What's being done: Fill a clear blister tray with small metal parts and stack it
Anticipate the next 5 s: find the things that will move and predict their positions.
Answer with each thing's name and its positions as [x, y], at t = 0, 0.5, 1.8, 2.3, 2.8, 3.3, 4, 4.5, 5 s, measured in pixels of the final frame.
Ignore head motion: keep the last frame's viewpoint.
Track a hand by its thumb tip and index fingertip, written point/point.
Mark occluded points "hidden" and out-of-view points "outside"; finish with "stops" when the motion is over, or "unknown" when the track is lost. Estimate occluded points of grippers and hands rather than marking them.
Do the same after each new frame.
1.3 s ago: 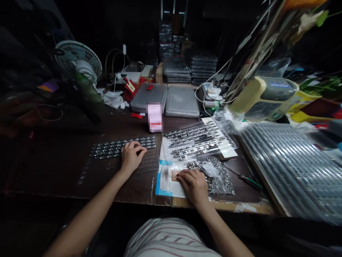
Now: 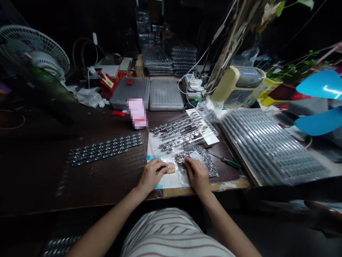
small silver metal part: hidden hidden hidden hidden hidden hidden [160, 165] [168, 168] [164, 162]
left hand: [167, 167]/[169, 166] [169, 168]/[170, 167] [174, 168]/[175, 166] [173, 167]/[175, 167] [129, 147]/[129, 147] [164, 144]/[163, 144] [160, 166]/[162, 162] [169, 167]/[170, 166] [163, 162]/[165, 161]
right hand: [189, 164]/[184, 159] [181, 165]/[180, 165] [187, 163]/[183, 161] [185, 164]/[181, 163] [167, 167]/[167, 167] [181, 166]/[179, 159] [185, 163]/[183, 163] [187, 163]/[183, 159] [168, 167]/[168, 166]

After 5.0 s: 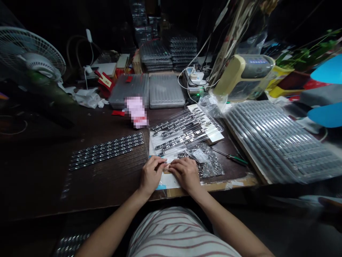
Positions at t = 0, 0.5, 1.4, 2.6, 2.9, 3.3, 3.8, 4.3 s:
small silver metal part: hidden hidden hidden hidden [160, 157] [170, 166] [172, 168] [166, 162]
left hand: [165, 163]/[167, 161] [167, 162]/[169, 161] [179, 169]/[180, 168] [158, 153]/[158, 153] [158, 159]/[162, 157] [171, 167]/[172, 165] [172, 168]/[173, 167] [165, 162]/[166, 161]
right hand: [170, 167]/[170, 167] [185, 165]/[182, 160] [192, 162]/[186, 157] [182, 165]/[178, 158] [189, 165]/[185, 162] [189, 161]/[184, 158] [188, 162]/[183, 160] [170, 167]/[168, 165]

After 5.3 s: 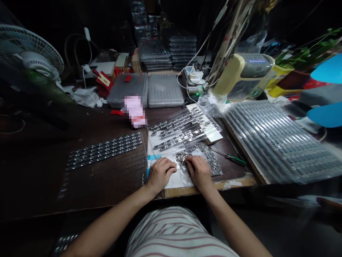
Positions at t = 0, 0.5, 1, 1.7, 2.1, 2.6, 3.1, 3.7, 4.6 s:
small silver metal part: hidden hidden hidden [161, 156] [168, 166] [169, 168] [164, 162] [169, 165] hidden
left hand: [176, 168]/[177, 166] [156, 151]/[157, 150] [139, 145]/[140, 144] [159, 157]/[163, 155] [168, 167]/[170, 165] [169, 168]/[171, 167] [162, 162]/[164, 160] [169, 162]/[171, 160] [169, 163]/[171, 161]
right hand: [188, 161]/[186, 161] [179, 165]/[177, 165] [167, 167]/[166, 166] [186, 162]/[183, 159] [190, 162]/[186, 160] [186, 163]/[182, 160] [169, 167]/[167, 162] [182, 163]/[181, 163] [183, 163]/[178, 161]

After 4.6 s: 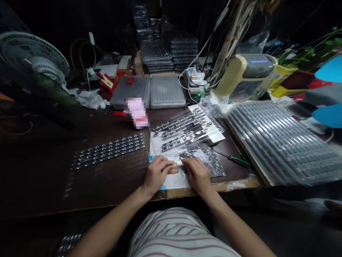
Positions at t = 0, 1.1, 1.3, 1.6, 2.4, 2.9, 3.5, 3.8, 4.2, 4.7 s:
small silver metal part: hidden [152, 142] [152, 160] [160, 171] [160, 171] [160, 171] [168, 168] [171, 168] [170, 169] [166, 164]
left hand: [171, 163]/[173, 162] [151, 143]/[151, 141] [152, 159]/[155, 155] [159, 171]/[162, 170] [159, 172]/[160, 170] [159, 172]/[160, 170] [166, 169]/[168, 167] [170, 168]/[171, 167] [169, 168]/[171, 167] [164, 163]/[165, 162]
right hand: [185, 164]/[180, 162] [168, 166]/[171, 168] [171, 165]/[172, 165] [166, 167]/[170, 168] [173, 166]/[173, 166] [177, 169]/[175, 159] [187, 162]/[185, 159] [191, 162]/[186, 158] [185, 165]/[182, 163] [171, 167]/[169, 165]

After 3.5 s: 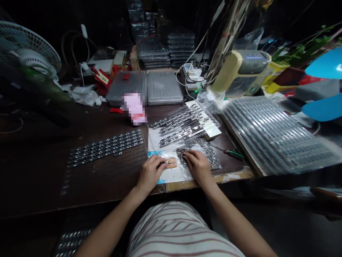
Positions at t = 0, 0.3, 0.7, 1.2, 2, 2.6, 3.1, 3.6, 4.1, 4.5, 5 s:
small silver metal part: [167, 163] [170, 162] [169, 163] [165, 158] [165, 158] hidden hidden [173, 158] [166, 155] [166, 156] [169, 157]
left hand: [165, 164]/[167, 161] [169, 163]/[170, 161] [168, 162]/[170, 162] [163, 158]/[164, 157] [163, 158]/[164, 157] [177, 163]/[178, 161] [177, 164]/[178, 163] [171, 158]/[172, 157] [166, 155]/[167, 154] [165, 155]/[166, 154] [170, 156]/[171, 155]
right hand: [186, 156]/[183, 154] [189, 156]/[184, 152] [183, 159]/[181, 157] [170, 162]/[168, 160] [176, 161]/[173, 154] [191, 157]/[188, 156] [191, 157]/[186, 154] [191, 156]/[186, 154] [178, 169]/[175, 168] [168, 162]/[168, 161] [185, 160]/[183, 155]

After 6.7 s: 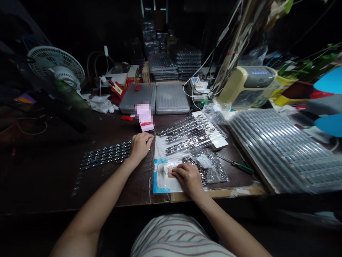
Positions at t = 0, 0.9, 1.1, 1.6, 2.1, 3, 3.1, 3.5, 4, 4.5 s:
small silver metal part: hidden [160, 166] [163, 169] [172, 170] [175, 171] [171, 167] [170, 167] [178, 167] hidden hidden
left hand: [151, 139]/[153, 139] [162, 169]/[161, 165] [163, 169]/[164, 166] [170, 171]/[172, 170] [175, 172]/[176, 170] [169, 167]/[170, 165] [169, 167]/[170, 165] [177, 168]/[178, 166] [181, 172]/[183, 171] [160, 157]/[160, 155]
right hand: [173, 171]/[173, 171] [172, 170]/[174, 171] [172, 171]/[172, 170] [190, 170]/[188, 167] [194, 167]/[189, 164] [175, 171]/[173, 169] [175, 171]/[173, 168] [190, 167]/[189, 166] [194, 167]/[191, 167] [183, 170]/[181, 169]

